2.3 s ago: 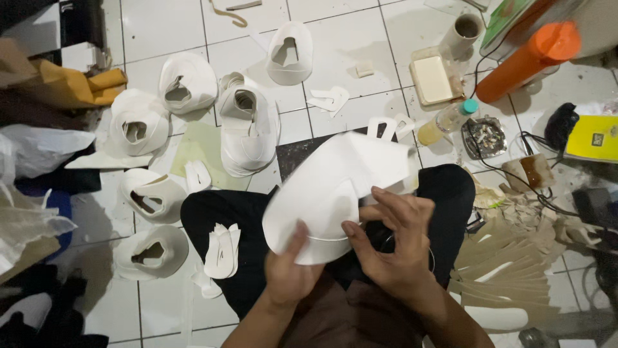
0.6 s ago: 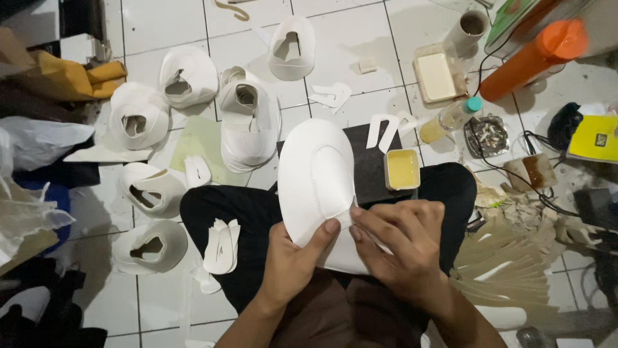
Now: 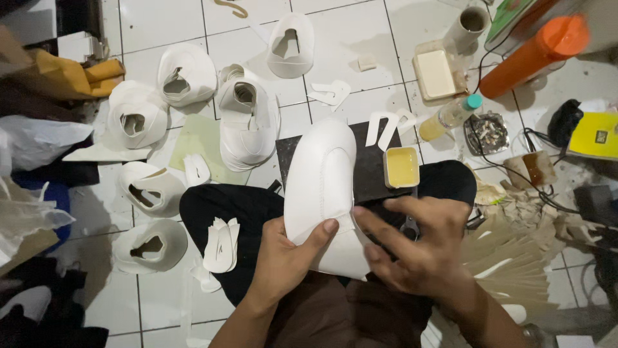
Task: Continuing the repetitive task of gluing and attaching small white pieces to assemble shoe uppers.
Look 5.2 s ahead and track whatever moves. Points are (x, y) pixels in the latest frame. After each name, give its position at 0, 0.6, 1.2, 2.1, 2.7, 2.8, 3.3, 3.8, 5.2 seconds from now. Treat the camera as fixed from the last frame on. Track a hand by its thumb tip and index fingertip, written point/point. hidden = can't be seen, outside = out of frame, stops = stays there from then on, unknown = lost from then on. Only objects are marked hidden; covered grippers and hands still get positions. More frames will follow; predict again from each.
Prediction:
white shoe upper: (323, 198) (296, 189) (304, 184) (327, 200) (317, 197) (309, 195) (308, 187) (339, 20) (344, 47)
left hand: (332, 229)/(331, 239) (308, 215)/(302, 194) (314, 213)/(310, 203) (330, 224)/(330, 232) (309, 201)/(317, 201) (294, 196)/(305, 188) (257, 193)/(275, 181) (257, 210)/(269, 202) (260, 136)/(223, 137)
right hand: (368, 250)/(361, 217) (392, 178)/(401, 170) (406, 194)/(413, 194) (362, 231)/(349, 235) (367, 254)/(369, 261) (374, 261)/(388, 243) (343, 196)/(365, 147) (345, 28)/outside (395, 200)/(405, 185)

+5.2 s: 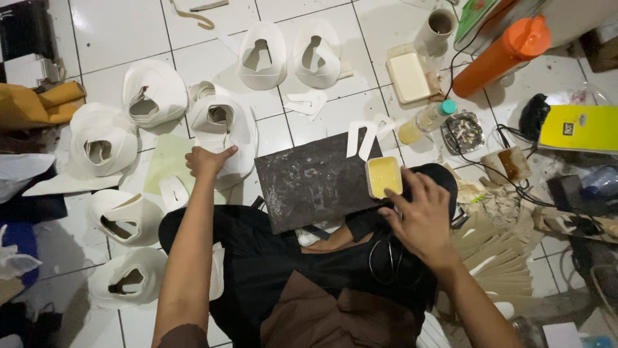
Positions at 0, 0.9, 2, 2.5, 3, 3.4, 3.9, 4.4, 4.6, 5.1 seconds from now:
white shoe upper: (222, 133) (212, 168) (315, 285) (317, 288) (316, 284) (318, 284) (323, 265) (323, 270) (324, 276) (323, 283)
left hand: (237, 153)/(198, 157) (184, 148)/(202, 136) (310, 272)/(319, 244) (309, 273)/(319, 246) (311, 269)/(321, 243) (299, 254)/(311, 232) (320, 267)/(321, 248) (322, 265)/(328, 254) (322, 265)/(328, 258) (307, 251)/(318, 238)
right hand: (380, 214)/(389, 197) (390, 215)/(403, 202) (370, 284)/(359, 254) (376, 265)/(357, 252) (380, 270)/(352, 258) (367, 305)/(345, 286) (356, 270)/(380, 243) (353, 276)/(344, 254) (355, 278)/(345, 262) (353, 278)/(371, 254)

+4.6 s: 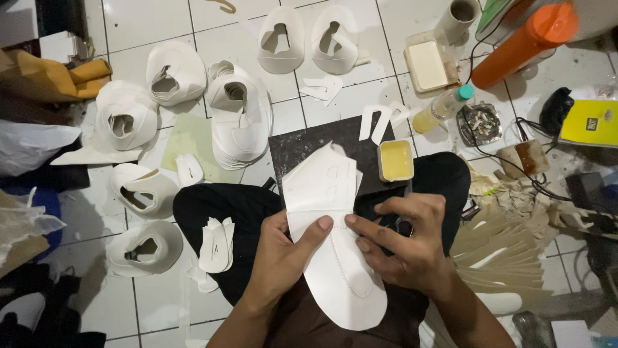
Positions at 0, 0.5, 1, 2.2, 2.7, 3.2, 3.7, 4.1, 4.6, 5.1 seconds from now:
white shoe upper: (331, 232) (329, 238) (319, 207) (301, 206) (276, 202) (284, 205) (300, 204) (319, 201) stops
left hand: (330, 226)/(336, 223) (316, 213)/(327, 205) (297, 244)/(308, 213) (248, 225)/(279, 198) (271, 214)/(263, 189) (266, 220)/(264, 192) (285, 221)/(282, 188) (306, 222)/(301, 191) (314, 226)/(314, 194) (312, 221)/(330, 212)
right hand: (361, 239)/(352, 223) (359, 241)/(378, 217) (352, 223)/(367, 200) (354, 232)/(368, 211) (389, 182)/(399, 164) (397, 185)/(400, 170) (401, 192)/(411, 178) (408, 257)/(390, 204) (361, 266)/(342, 212) (347, 271)/(339, 231)

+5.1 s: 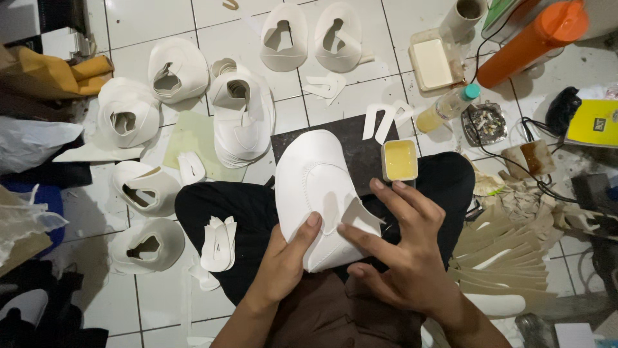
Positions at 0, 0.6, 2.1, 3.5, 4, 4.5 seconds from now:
white shoe upper: (321, 203) (330, 209) (318, 207) outside (383, 14) (383, 14)
white shoe upper: (242, 116) (242, 116) (242, 116) (242, 116) (236, 110) (239, 103)
left hand: (316, 222)/(333, 213) (333, 236)/(339, 231) (316, 210)/(320, 215) (262, 215)/(273, 209) (247, 124)/(216, 121) (245, 115)/(223, 113)
right hand: (351, 273)/(344, 233) (373, 247)/(358, 221) (368, 264)/(357, 259) (395, 31)/outside (402, 163)/(412, 143) (385, 185)/(401, 167)

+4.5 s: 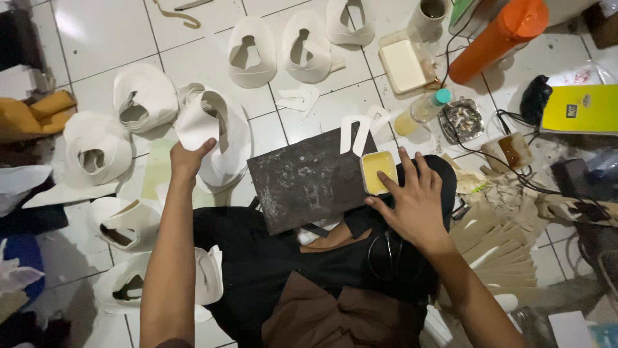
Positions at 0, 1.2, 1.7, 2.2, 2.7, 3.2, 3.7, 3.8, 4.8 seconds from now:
white shoe upper: (210, 130) (280, 276) (307, 301) (307, 300) (308, 296) (309, 296) (310, 283) (310, 290) (318, 292)
left hand: (218, 142)/(196, 142) (263, 270)/(284, 237) (302, 295)/(302, 254) (301, 298)/(304, 255) (304, 294)/(304, 252) (293, 283)/(300, 245) (315, 286)/(319, 266) (315, 285)/(317, 264) (318, 282)/(321, 268)
right hand: (367, 204)/(381, 183) (378, 217)/(391, 210) (353, 296)/(336, 276) (360, 277)/(339, 272) (359, 282)/(335, 277) (360, 318)/(341, 301) (332, 288)/(341, 268) (335, 292)/(331, 268) (342, 315)/(336, 292)

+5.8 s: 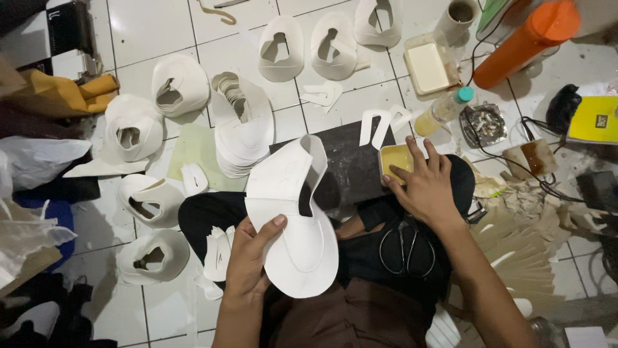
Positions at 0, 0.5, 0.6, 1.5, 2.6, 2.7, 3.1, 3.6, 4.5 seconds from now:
white shoe upper: (293, 215) (296, 219) (300, 221) (321, 241) (308, 221) (307, 219) (303, 219) (306, 216) (320, 215)
left hand: (284, 225)/(287, 212) (291, 221)/(292, 213) (294, 223)/(296, 216) (316, 235)/(321, 228) (284, 239)/(303, 208) (283, 239)/(304, 207) (279, 236)/(309, 207) (275, 219)/(312, 200) (322, 236)/(320, 245)
right hand: (387, 184)/(391, 175) (398, 197)/(403, 188) (399, 195)/(411, 195) (364, 255)/(340, 242) (342, 242)/(341, 216) (342, 242)/(338, 217) (346, 256)/(332, 235) (340, 249)/(343, 231) (361, 241)/(346, 232)

